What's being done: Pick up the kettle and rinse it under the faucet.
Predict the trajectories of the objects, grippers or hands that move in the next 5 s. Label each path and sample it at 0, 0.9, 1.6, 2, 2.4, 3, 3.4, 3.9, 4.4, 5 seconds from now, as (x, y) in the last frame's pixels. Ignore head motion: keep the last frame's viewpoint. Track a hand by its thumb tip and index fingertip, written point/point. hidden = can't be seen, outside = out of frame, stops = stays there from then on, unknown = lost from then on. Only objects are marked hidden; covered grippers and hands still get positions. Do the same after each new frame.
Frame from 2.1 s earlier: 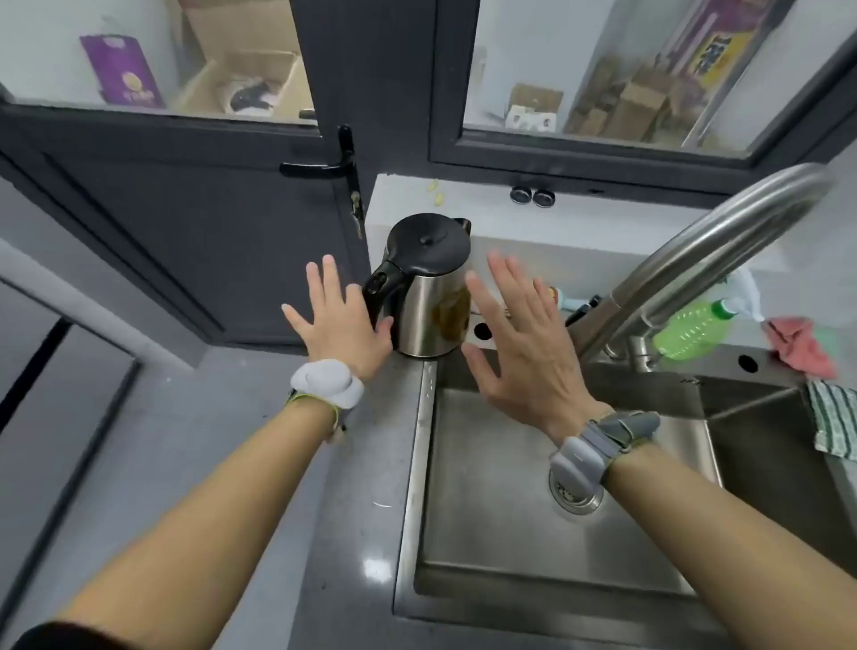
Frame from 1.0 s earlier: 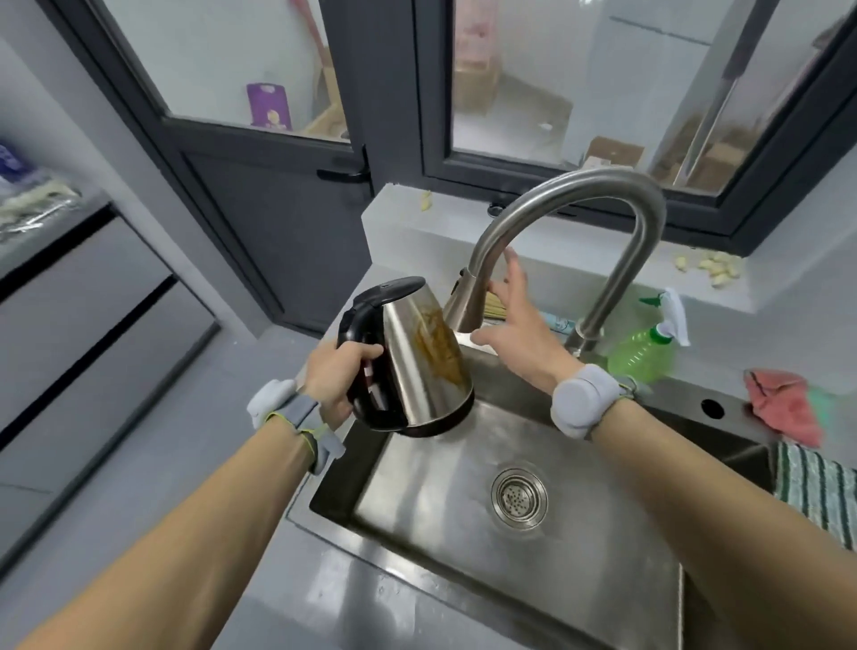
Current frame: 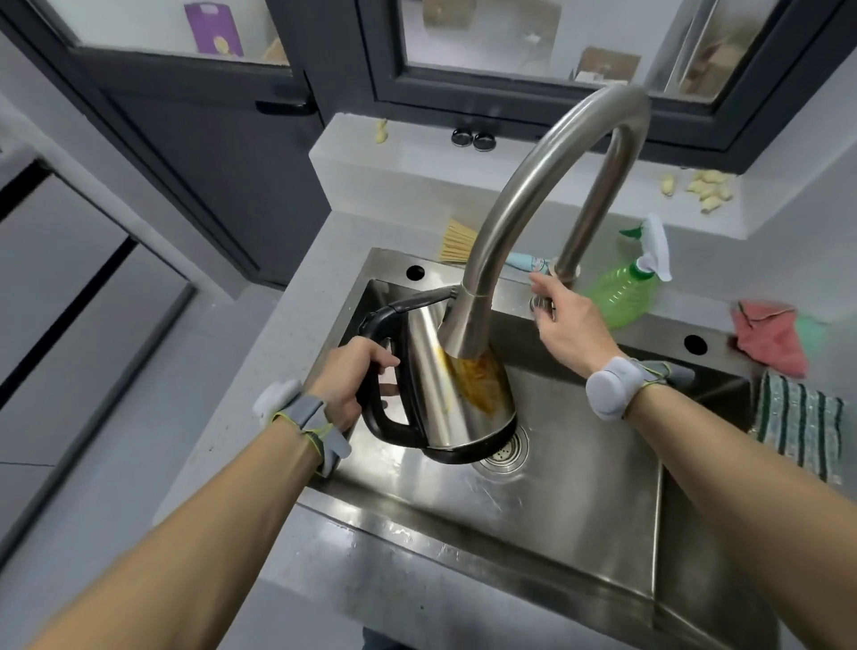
stainless steel kettle with black handle: (447, 383) (445, 386) (451, 389) (448, 392) (440, 391) (428, 399) (407, 393) (396, 389) (415, 400) (426, 406)
left hand: (396, 368)/(384, 365) (401, 372)/(388, 369) (405, 376)/(393, 371) (396, 381)/(384, 377) (386, 382)/(374, 376) (376, 389)/(366, 382) (358, 387)/(346, 382) (353, 383)/(341, 376) (368, 386)/(361, 381) (380, 389)/(376, 383)
right hand: (539, 309)/(528, 278) (551, 306)/(532, 288) (549, 312)/(530, 296) (548, 313)/(532, 296) (531, 330)/(535, 292) (542, 343)/(543, 295) (537, 345)/(540, 297) (535, 347)/(542, 298) (541, 346)/(544, 298) (544, 348)/(545, 299)

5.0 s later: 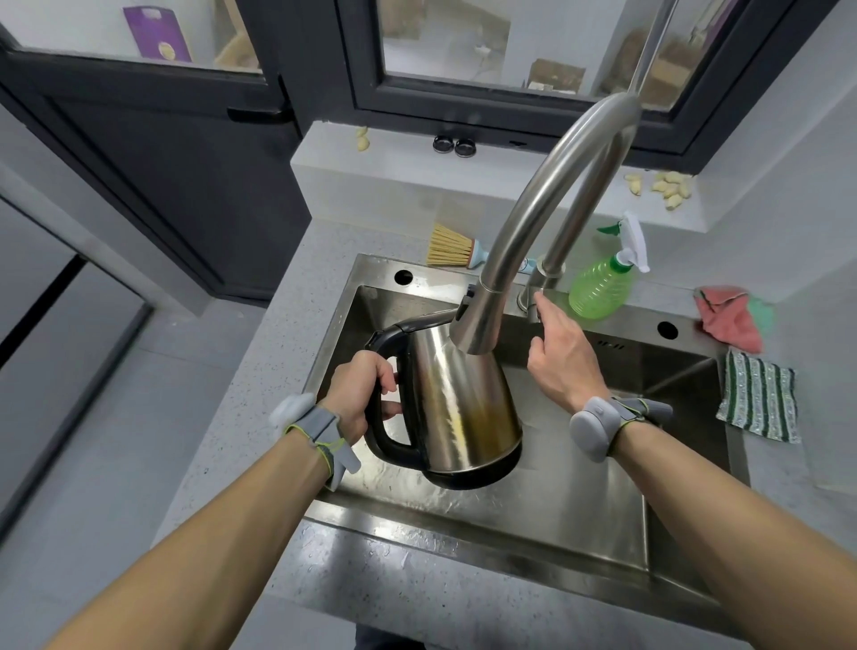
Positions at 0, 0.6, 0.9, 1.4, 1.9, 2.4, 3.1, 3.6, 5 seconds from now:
stainless steel kettle with black handle: (454, 401) (456, 394) (457, 396) (450, 383) (443, 373) (437, 371) (427, 371) (424, 371) (444, 372)
left hand: (392, 391)/(389, 385) (395, 385)/(389, 381) (397, 385)/(394, 379) (390, 379)/(380, 377) (389, 376)/(378, 373) (377, 379)/(365, 374) (369, 381)/(360, 378) (368, 379)/(361, 372) (392, 376)/(384, 371)

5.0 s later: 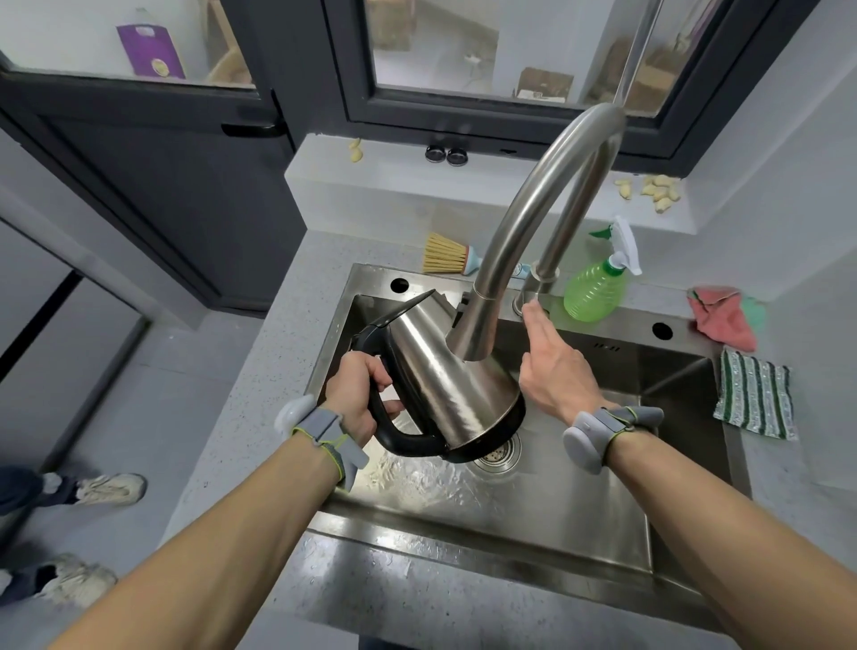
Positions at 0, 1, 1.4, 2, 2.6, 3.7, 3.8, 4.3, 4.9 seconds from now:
stainless steel kettle with black handle: (442, 379) (461, 395) (461, 396) (457, 394) (451, 382) (435, 390) (428, 388) (393, 371) (462, 397)
steel gooseneck faucet spout: (561, 158) (561, 158) (561, 158) (561, 158) (561, 158) (557, 155) (541, 148) (515, 79) (535, 88)
left hand: (390, 385)/(382, 380) (401, 394)/(394, 389) (401, 394)/(397, 388) (399, 393)/(400, 386) (394, 383)/(395, 375) (375, 397)/(367, 391) (368, 397)/(363, 388) (332, 379)/(326, 372) (405, 388)/(407, 377)
right hand: (532, 361)/(528, 306) (536, 364)/(526, 308) (536, 366)/(526, 308) (531, 358)/(530, 306) (500, 346)/(531, 307) (490, 298)/(498, 334) (467, 294)/(471, 321) (388, 271)/(404, 229) (496, 355)/(496, 341)

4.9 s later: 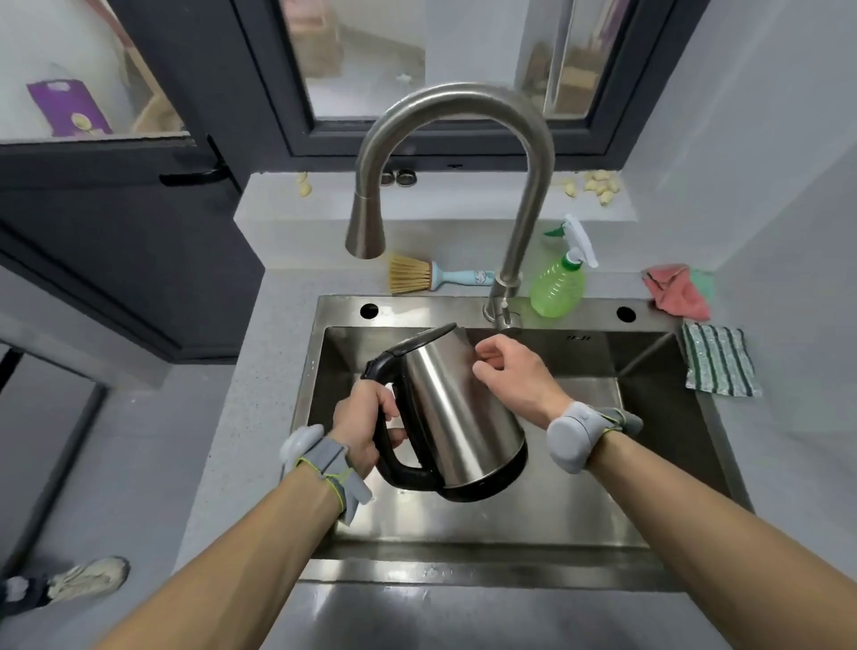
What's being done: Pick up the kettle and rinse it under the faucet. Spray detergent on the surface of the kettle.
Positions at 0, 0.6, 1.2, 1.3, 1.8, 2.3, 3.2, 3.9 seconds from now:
stainless steel kettle with black handle: (453, 414) (571, 430) (631, 427) (639, 426) (637, 415) (547, 410) (513, 412) (451, 421)
green spray bottle with white trigger: (560, 283) (560, 283) (560, 283) (560, 283) (560, 283) (560, 283) (589, 366) (547, 473)
left hand: (395, 416)/(394, 403) (512, 424)/(505, 414) (579, 424)/(566, 411) (589, 424)/(578, 413) (598, 416)/(578, 405) (511, 419)/(498, 411) (484, 432)/(469, 427) (416, 442)/(414, 427)
right hand: (478, 366)/(475, 352) (598, 393)/(591, 379) (648, 399)/(636, 386) (656, 400)/(644, 387) (660, 388)/(649, 376) (578, 305)/(585, 280) (592, 315)/(605, 329) (509, 428)/(492, 421)

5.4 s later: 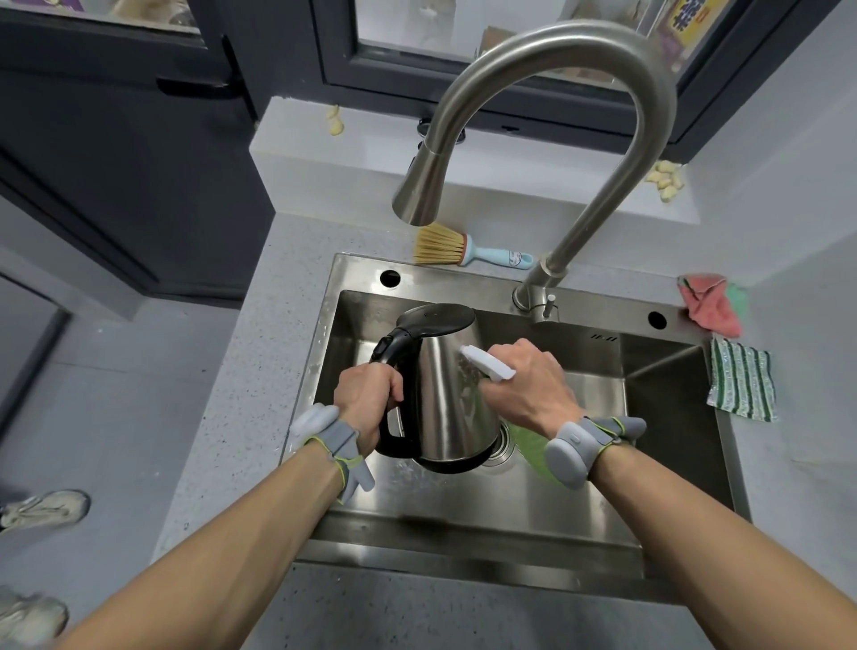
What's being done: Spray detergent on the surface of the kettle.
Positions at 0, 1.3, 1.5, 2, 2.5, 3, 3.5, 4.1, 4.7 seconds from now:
stainless steel kettle with black handle: (445, 389) (428, 385) (426, 383) (428, 389) (443, 407) (445, 412) (433, 392) (453, 410) (455, 415)
green spray bottle with white trigger: (532, 436) (572, 445) (576, 448) (548, 457) (550, 450) (557, 447) (587, 442) (556, 454) (558, 456)
left hand: (403, 400)/(403, 392) (389, 402)/(386, 390) (385, 399)/(381, 389) (378, 407)/(371, 390) (393, 420)/(394, 403) (402, 421)/(403, 403) (387, 407)/(388, 386) (389, 415)/(400, 399) (400, 418)/(408, 397)
right hand: (493, 374)/(499, 384) (487, 428)/(487, 426) (483, 434)/(488, 434) (490, 403)/(503, 417) (495, 387)/(507, 398) (487, 406)/(493, 410) (493, 421)/(502, 427) (505, 398)/(516, 402) (514, 395)/(524, 400)

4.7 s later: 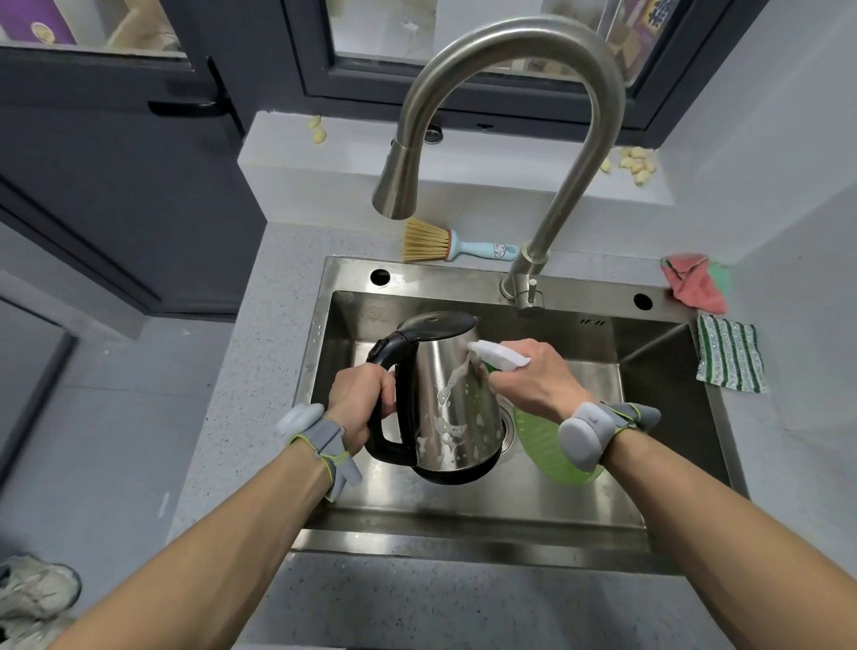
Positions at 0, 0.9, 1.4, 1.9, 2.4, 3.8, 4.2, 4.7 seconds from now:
stainless steel kettle with black handle: (445, 398) (422, 396) (412, 396) (410, 399) (440, 410) (421, 447) (416, 443) (414, 442)
green spray bottle with white trigger: (548, 433) (537, 452) (527, 465) (522, 466) (555, 484) (517, 479) (513, 462) (506, 430)
left hand: (391, 403)/(399, 385) (366, 407)/(374, 392) (363, 407)/(367, 393) (360, 409)/(362, 395) (411, 418)/(410, 407) (392, 454)/(356, 402) (383, 443)/(363, 386) (384, 442)/(364, 386)
right hand: (501, 377)/(511, 380) (489, 395)/(498, 403) (473, 419)/(480, 426) (472, 416)/(476, 424) (506, 426)/(515, 431) (465, 456)/(470, 452) (462, 441)/(466, 440) (448, 412)/(445, 407)

